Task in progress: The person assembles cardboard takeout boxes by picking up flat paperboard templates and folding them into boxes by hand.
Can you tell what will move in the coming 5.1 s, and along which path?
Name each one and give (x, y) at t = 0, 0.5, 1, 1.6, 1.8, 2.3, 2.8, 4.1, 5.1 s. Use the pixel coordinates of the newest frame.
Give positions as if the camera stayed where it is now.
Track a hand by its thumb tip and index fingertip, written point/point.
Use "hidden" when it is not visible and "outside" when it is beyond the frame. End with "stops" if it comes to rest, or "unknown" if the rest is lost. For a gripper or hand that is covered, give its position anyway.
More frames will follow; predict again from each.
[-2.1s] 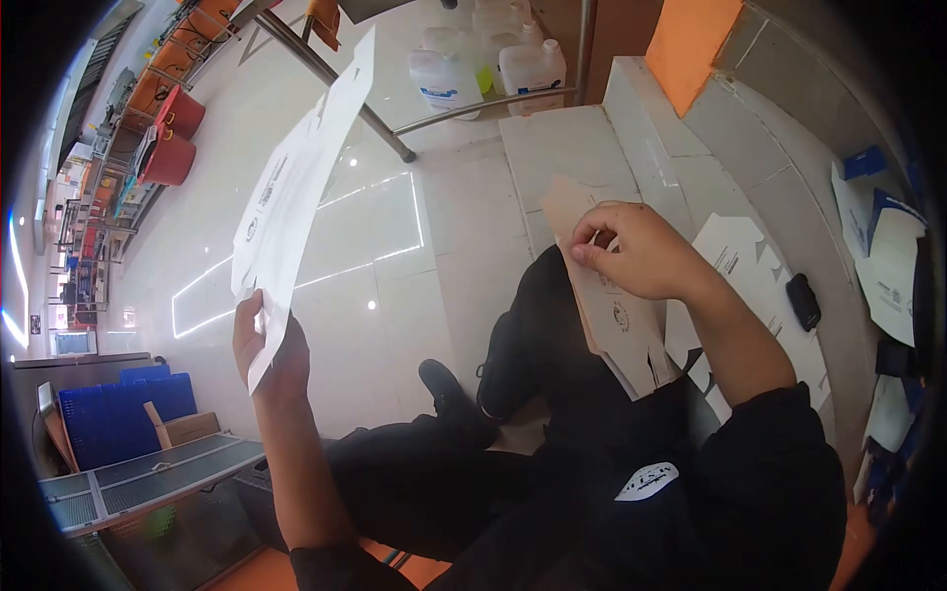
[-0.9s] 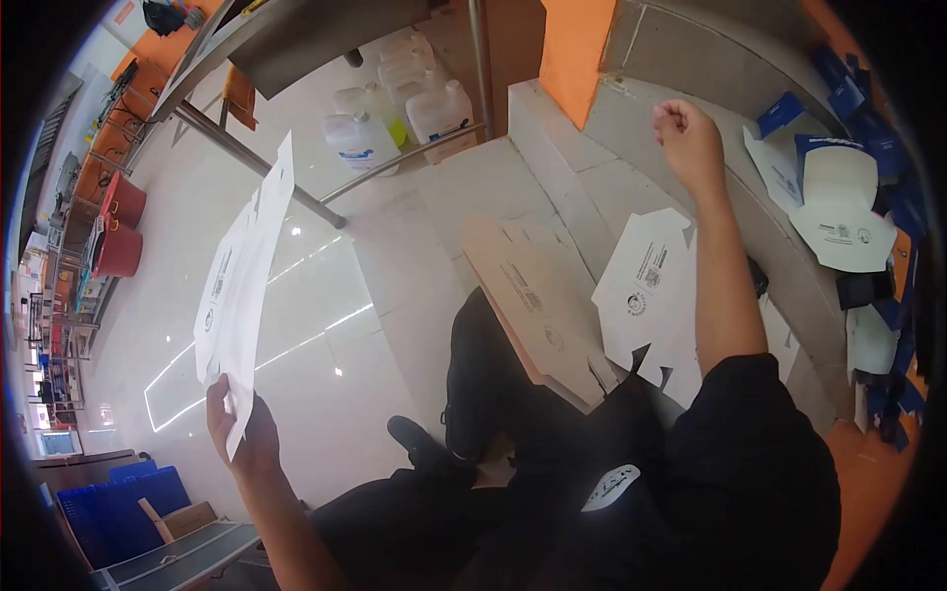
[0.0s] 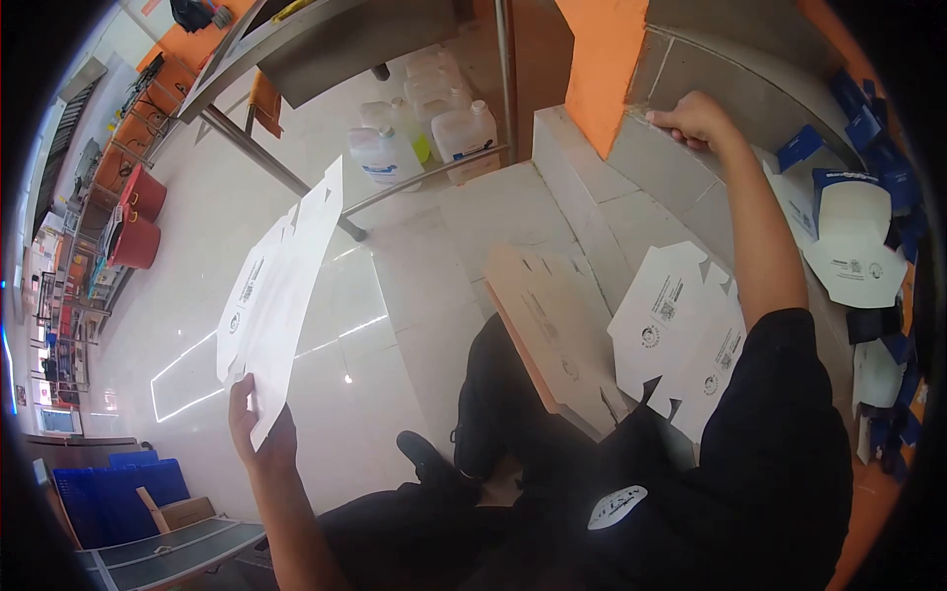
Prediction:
blue and white paperboard takeout box: (281, 295) (280, 301) (305, 296) (265, 299) (252, 300) (267, 285) (268, 299) (204, 371) (222, 382)
left hand: (242, 388)/(248, 363) (240, 394)/(244, 372) (259, 383)/(260, 364) (229, 389)/(229, 366) (239, 379)/(228, 352) (239, 362)/(242, 325) (256, 360)/(191, 365) (238, 372)/(219, 350) (247, 384)/(236, 354)
right hand: (650, 117)/(676, 131) (675, 135)/(676, 131) (489, 99)/(491, 124) (367, 199)/(348, 205) (331, 261)/(319, 260) (322, 290)/(322, 289) (303, 292)/(306, 287) (305, 352)/(279, 333) (302, 372)/(272, 362)

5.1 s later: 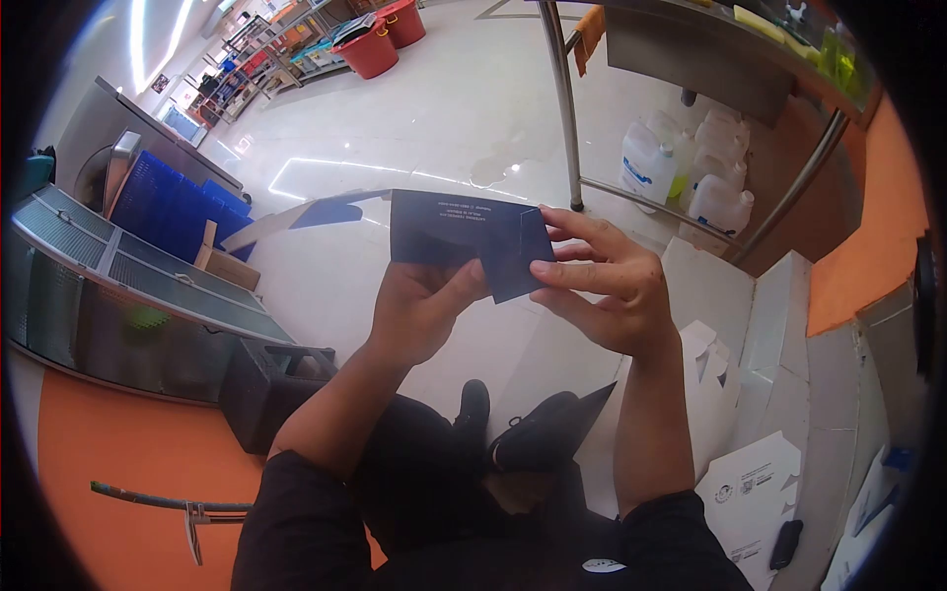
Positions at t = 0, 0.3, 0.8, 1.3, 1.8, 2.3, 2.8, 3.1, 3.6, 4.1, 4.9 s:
blue and white paperboard takeout box: (451, 236) (449, 242) (446, 242) (445, 242) (455, 239) (471, 230) (469, 236) (538, 250) (535, 270) (534, 295) (468, 272)
left hand: (479, 261)/(485, 226) (487, 272)/(489, 245) (490, 267)/(494, 244) (488, 260)/(491, 240) (496, 266)/(498, 234) (488, 254)/(490, 223) (508, 263)/(511, 224) (502, 360)/(538, 283) (505, 274)/(505, 255) (513, 293)/(520, 284) (513, 297)/(519, 288)
right hand: (535, 298)/(529, 269) (531, 298)/(526, 271) (526, 284)/(518, 257) (536, 274)/(508, 255) (521, 273)/(506, 237) (530, 298)/(523, 246) (541, 269)/(539, 233) (661, 198)/(632, 192) (555, 247)/(561, 212) (561, 272)/(570, 243) (534, 294)/(540, 298)

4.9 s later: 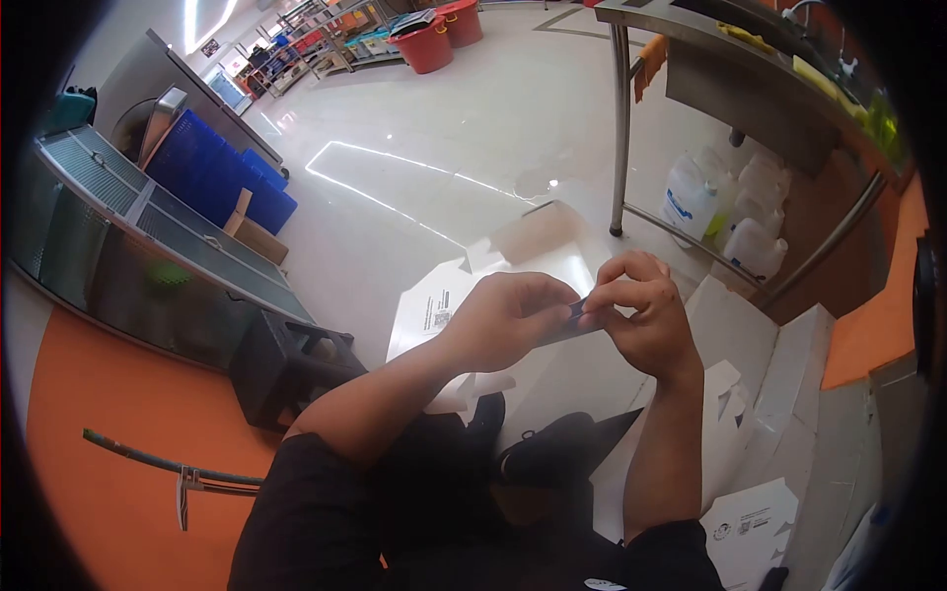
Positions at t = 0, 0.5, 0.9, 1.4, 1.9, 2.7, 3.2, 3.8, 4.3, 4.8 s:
blue and white paperboard takeout box: (525, 281) (599, 271) (580, 284) (573, 268) (573, 266) (581, 285) (582, 283) (591, 284) (584, 286) (602, 194)
left hand: (565, 312)/(570, 304) (545, 294)/(544, 260) (541, 279)/(543, 248) (544, 287)/(551, 252) (545, 290)/(556, 259) (553, 317)/(570, 283) (553, 317)/(570, 285) (574, 329)/(600, 238) (560, 324)/(592, 253) (543, 263)/(525, 207)
right hand: (588, 313)/(594, 317) (642, 271)/(654, 270) (607, 284)/(620, 283) (588, 296)/(596, 297) (594, 299)/(598, 298) (602, 319)/(609, 310) (595, 314)/(604, 308) (608, 283)/(611, 264) (603, 293)/(594, 274) (712, 236)/(685, 222)

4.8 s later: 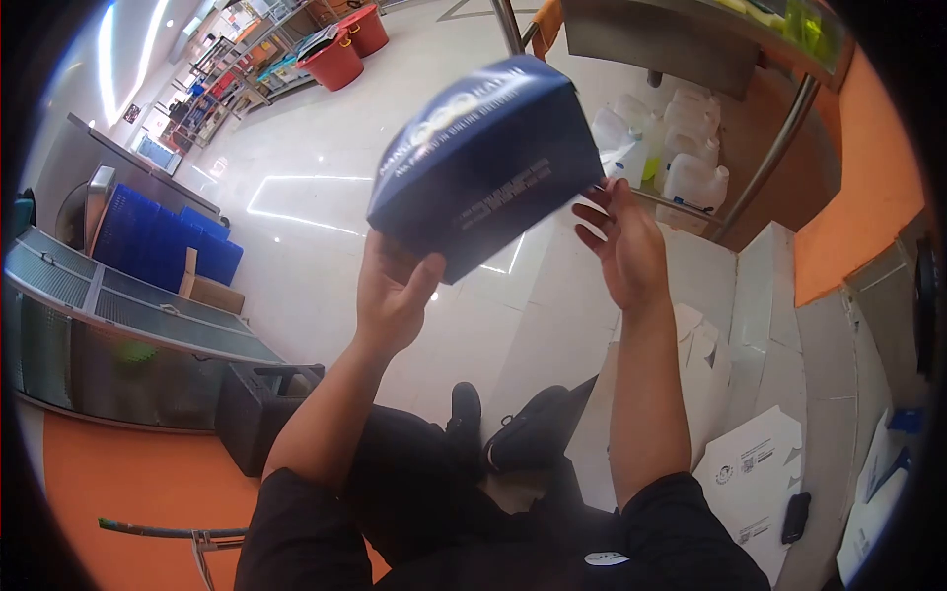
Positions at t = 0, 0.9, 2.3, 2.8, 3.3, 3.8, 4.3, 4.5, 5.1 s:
blue and white paperboard takeout box: (485, 170) (516, 200) (497, 270) (490, 268) (468, 287) (478, 278) (467, 268) (448, 265) (465, 262)
left hand: (438, 256)/(413, 205) (460, 287)/(445, 238) (484, 290)/(453, 238) (476, 271)/(438, 236) (459, 256)/(440, 251) (425, 248)/(419, 246) (441, 248)/(427, 245) (426, 244)/(413, 243) (444, 265)/(426, 257)
right hand: (623, 180)/(593, 174) (628, 183)/(613, 163) (561, 227)/(558, 211) (559, 225)/(542, 205) (523, 247)/(528, 206) (531, 236)/(526, 214) (531, 231)/(533, 241) (558, 208)/(553, 215) (617, 195)/(620, 190)

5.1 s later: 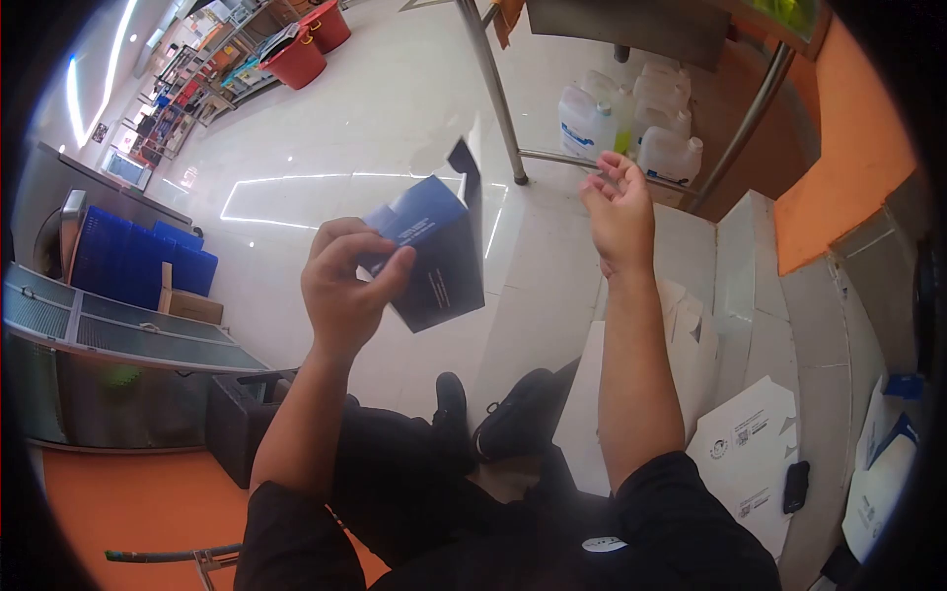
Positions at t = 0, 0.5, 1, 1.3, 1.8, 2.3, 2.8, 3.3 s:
blue and white paperboard takeout box: (429, 251) (463, 240) (466, 229) (458, 227) (459, 227) (453, 231) (438, 215) (431, 235)
left hand: (407, 257)/(389, 249) (444, 284)/(423, 265) (451, 292)/(444, 250) (450, 298)/(449, 256) (448, 307)/(450, 269) (449, 310)/(453, 275) (433, 289)/(435, 248) (442, 281)/(401, 205)
right hand: (587, 170)/(590, 165) (507, 198)/(507, 174) (502, 210)/(508, 181) (481, 229)/(486, 204) (480, 243)/(480, 213) (479, 253)/(470, 223) (472, 261)/(456, 205) (468, 276)/(461, 189)

